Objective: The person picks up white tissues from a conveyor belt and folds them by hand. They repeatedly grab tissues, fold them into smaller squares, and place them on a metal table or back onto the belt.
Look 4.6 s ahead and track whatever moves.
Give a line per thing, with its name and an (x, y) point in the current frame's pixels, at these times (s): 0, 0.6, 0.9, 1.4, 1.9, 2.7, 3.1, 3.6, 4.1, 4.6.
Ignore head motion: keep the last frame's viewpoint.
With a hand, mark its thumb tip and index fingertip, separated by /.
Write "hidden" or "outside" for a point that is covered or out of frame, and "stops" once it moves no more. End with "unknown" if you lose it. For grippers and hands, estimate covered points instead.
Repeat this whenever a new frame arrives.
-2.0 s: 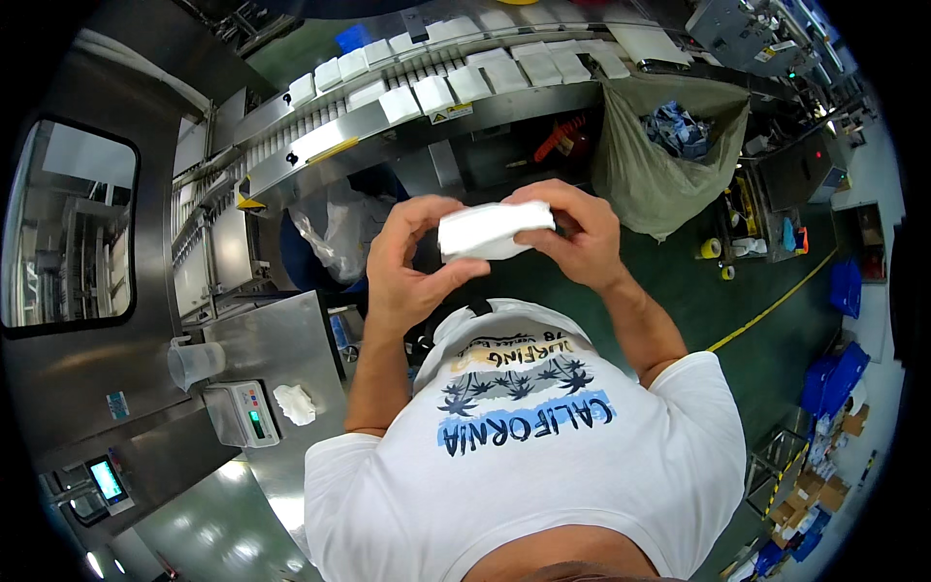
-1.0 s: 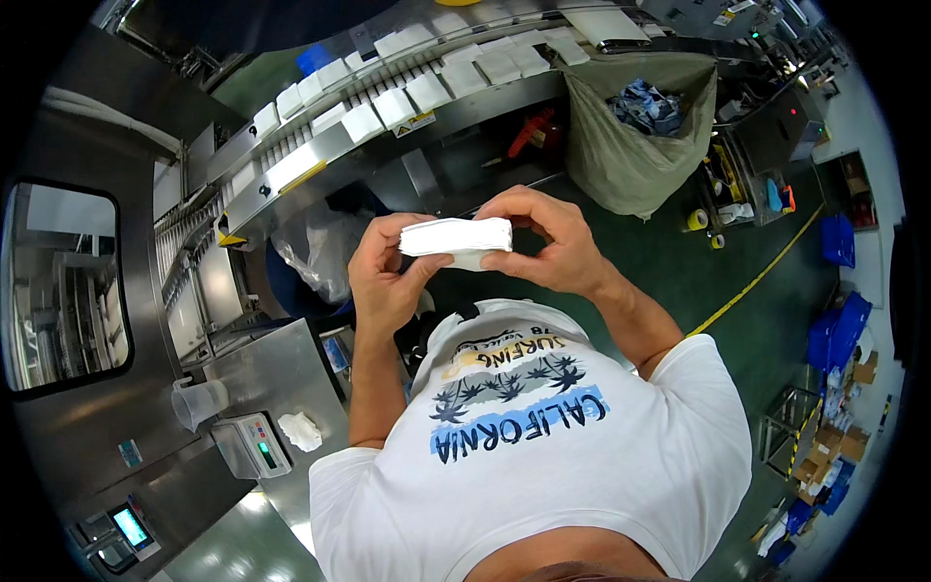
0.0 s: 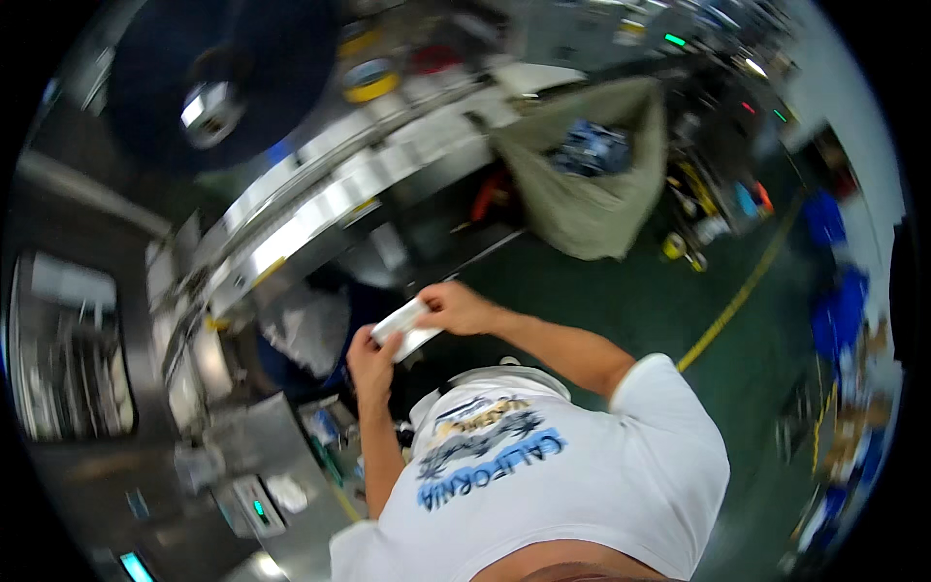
folded white tissue stack: (406, 327) (281, 223) (310, 205) hidden hidden hidden hidden hidden hidden hidden
folded white tissue stack: hidden hidden hidden (208, 293) (253, 262) (312, 314) (303, 369) (318, 408) (336, 351) (345, 333)
folded white tissue stack: hidden hidden hidden hidden hidden hidden (215, 275) (268, 240) (323, 259) (382, 265)
left hand: (399, 334)/(389, 329) (264, 230)/(268, 233) (244, 259)/(242, 257) (286, 336)/(283, 331) (283, 356)/(282, 352) (304, 319)/(304, 313) (285, 373)/(285, 365) (296, 408)/(299, 402) (318, 356)/(319, 342) (333, 335)/(336, 321)
right hand: (419, 324)/(417, 313) (287, 214)/(291, 213) (312, 191)/(319, 185) (258, 245)/(270, 237) (250, 254)/(265, 239) (307, 311)/(310, 285) (256, 231)/(268, 222) (263, 238)/(274, 224) (315, 248)/(324, 244) (379, 262)/(388, 251)

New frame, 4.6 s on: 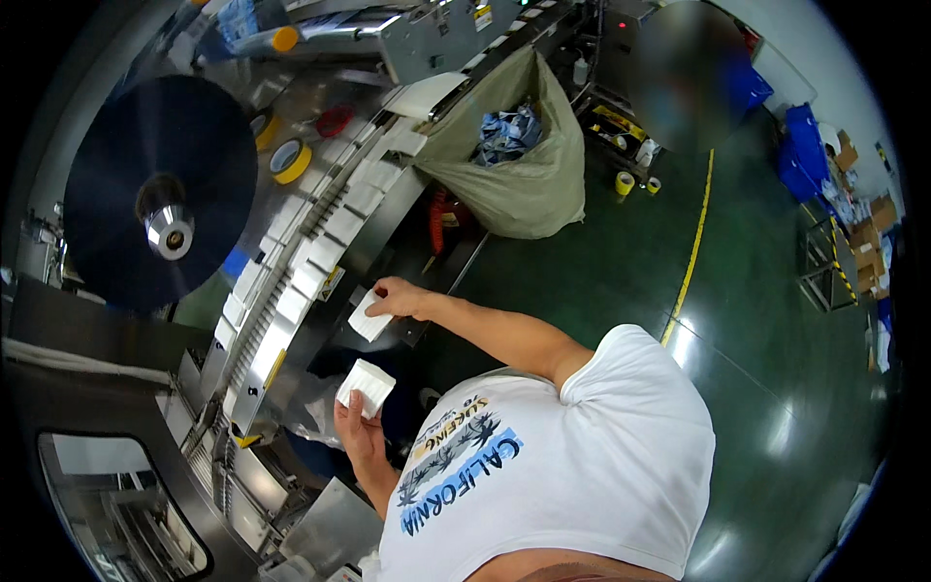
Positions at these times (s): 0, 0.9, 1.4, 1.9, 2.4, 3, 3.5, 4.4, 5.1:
folded white tissue stack: (365, 388) (350, 451) (327, 445) (341, 356) (364, 336) (291, 293) (292, 274) hidden hidden
folded white tissue stack: (371, 316) (267, 299) (271, 310) hidden hidden hidden hidden hidden hidden
left hand: (353, 391)/(351, 380) (331, 459)/(329, 453) (301, 449)/(303, 445) (329, 359)/(327, 356) (355, 337)/(352, 333) (333, 422)/(335, 419) (338, 459)/(341, 455) (364, 537)/(362, 546) (389, 531)/(379, 542)
right hand: (367, 313)/(372, 301) (265, 288)/(271, 285) (273, 295)/(278, 289) (340, 352)/(341, 350) (368, 329)/(366, 326) (293, 273)/(301, 271) (296, 257)/(300, 242) (408, 338)/(405, 327) (426, 355)/(422, 347)

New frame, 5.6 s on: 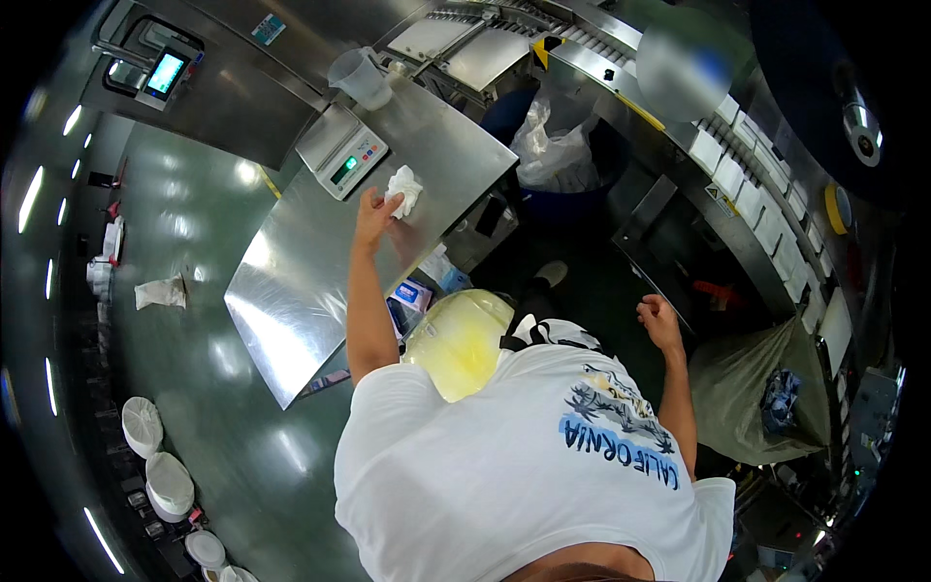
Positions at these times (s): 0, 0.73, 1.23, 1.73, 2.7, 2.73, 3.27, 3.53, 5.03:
loose bunch of white tissues: (403, 191) (439, 175) (709, 319) (760, 384) (756, 368) (755, 370) (759, 374) (757, 377) (750, 411)
left hand: (401, 198)/(377, 189) (434, 167)/(422, 151) (683, 272)/(690, 272) (743, 327)/(749, 324) (731, 315)/(742, 305) (731, 312)/(743, 306) (737, 315)/(756, 329) (745, 321)/(749, 350) (715, 286)/(723, 305)
right hand: (641, 304)/(643, 298) (603, 277)/(608, 270) (664, 345)/(727, 312) (687, 381)/(757, 376) (715, 379)/(742, 386) (714, 380)/(739, 387) (706, 381)/(723, 394) (702, 385)/(711, 396) (711, 397)/(735, 395)

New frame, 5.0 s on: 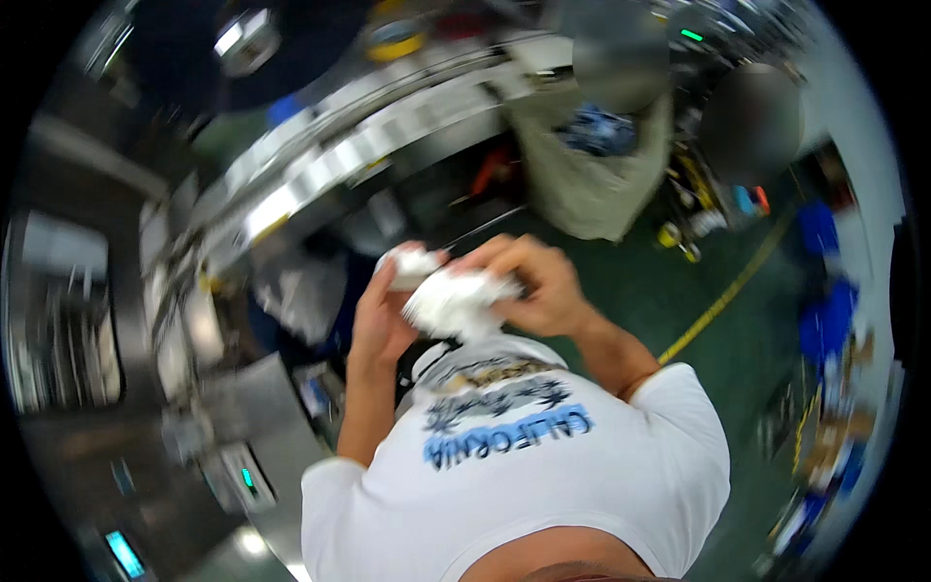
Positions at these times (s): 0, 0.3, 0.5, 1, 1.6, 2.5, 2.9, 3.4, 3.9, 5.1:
loose bunch of white tissues: (458, 303) (395, 305) (365, 321) (366, 329) (417, 273) (445, 294) (432, 286) (454, 297) (453, 288) (463, 284)
small crumpled white tissue: (409, 268) (323, 349) (286, 415) (281, 457) stops
left hand: (386, 260)/(415, 248) (307, 348)/(326, 335) (273, 411)/(286, 405) (269, 450)/(269, 468) (430, 291)/(402, 247) (456, 313)/(421, 263) (453, 304)/(418, 261) (457, 318)/(438, 264) (429, 269)/(446, 255) (440, 284)/(455, 247)
right hand: (480, 303)/(483, 276) (407, 293)/(406, 273) (373, 308)/(368, 291) (368, 326)/(365, 308) (419, 274)/(417, 247) (452, 300)/(450, 241) (446, 303)/(437, 273) (474, 273)/(484, 256) (472, 276)/(487, 261) (463, 283)/(479, 235)

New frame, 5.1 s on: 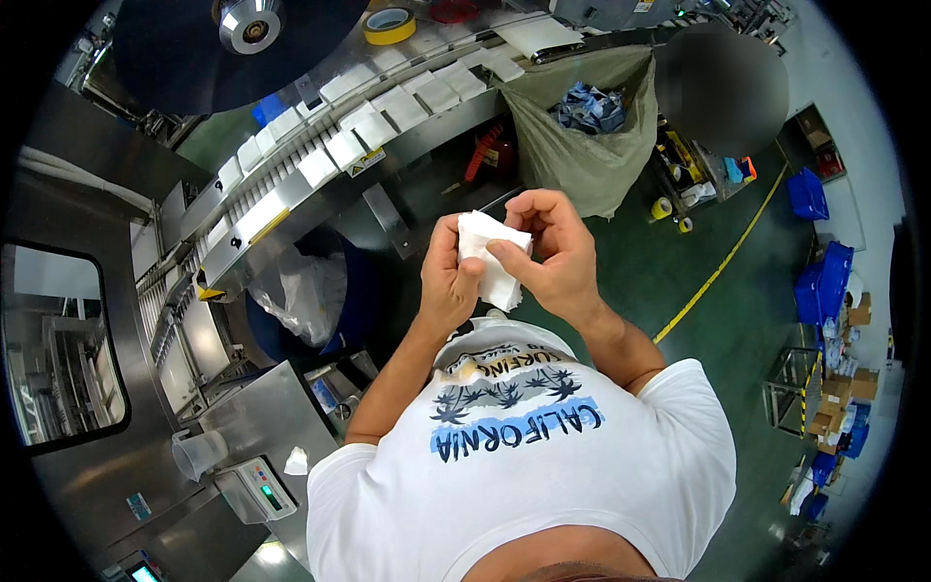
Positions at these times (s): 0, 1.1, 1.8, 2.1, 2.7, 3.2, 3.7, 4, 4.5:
loose bunch of white tissues: (493, 258) (477, 259) (478, 251) (491, 263) (502, 272) (509, 237) (493, 236) (488, 240) (470, 233)
left hand: (472, 258)/(478, 222) (487, 293)/(488, 227) (507, 275)/(486, 221) (501, 277)/(498, 233) (508, 279)/(523, 244) (486, 235)/(499, 227) (489, 255)/(478, 228) (482, 249)/(472, 232) (471, 269)/(436, 231)
right hand: (494, 255)/(507, 207) (479, 259)/(475, 222) (498, 245)/(507, 232) (506, 240)/(513, 217) (487, 215)/(486, 200) (506, 194)/(510, 171) (502, 220)/(511, 210) (503, 206)/(503, 209) (477, 190)/(479, 195)

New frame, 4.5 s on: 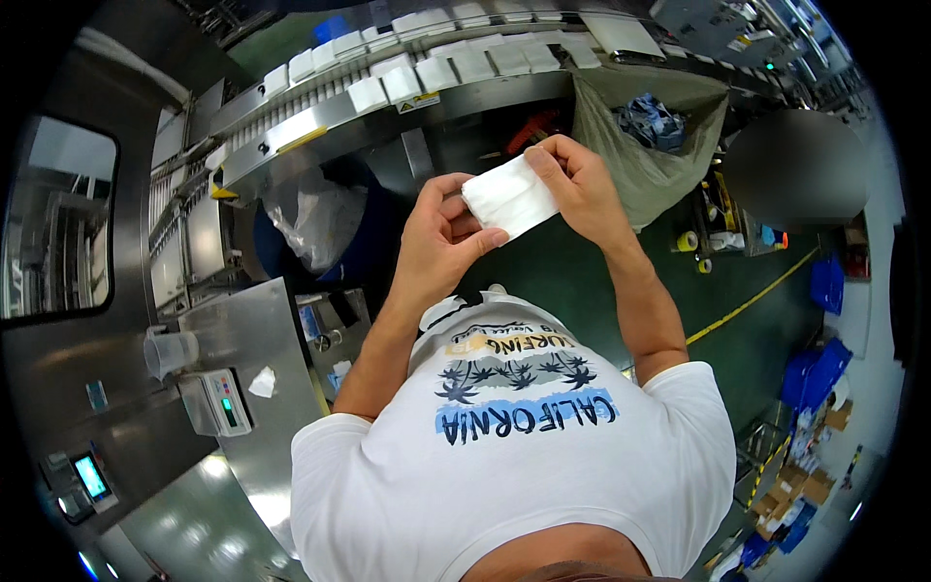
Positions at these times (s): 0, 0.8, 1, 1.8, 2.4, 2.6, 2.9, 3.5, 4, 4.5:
loose bunch of white tissues: (511, 196) (492, 218) (496, 221) (530, 236) (530, 201) (532, 180) (536, 195) (543, 222) (537, 202) (494, 206)
left hand: (502, 232)/(477, 184) (462, 218)/(463, 197) (434, 214)/(448, 192) (377, 289)/(377, 289) (443, 119)/(520, 127) (494, 144)/(540, 157) (534, 186)/(549, 177) (521, 203)/(546, 216) (463, 154)/(535, 174) (472, 209)/(474, 199)
right hand: (532, 156)/(530, 163) (498, 187)/(508, 174) (504, 186)/(516, 174) (518, 209)/(527, 191) (519, 165)/(529, 155) (531, 145)/(547, 137) (539, 147)/(550, 141) (575, 264)/(553, 203) (554, 187)/(550, 177) (503, 175)/(499, 183)

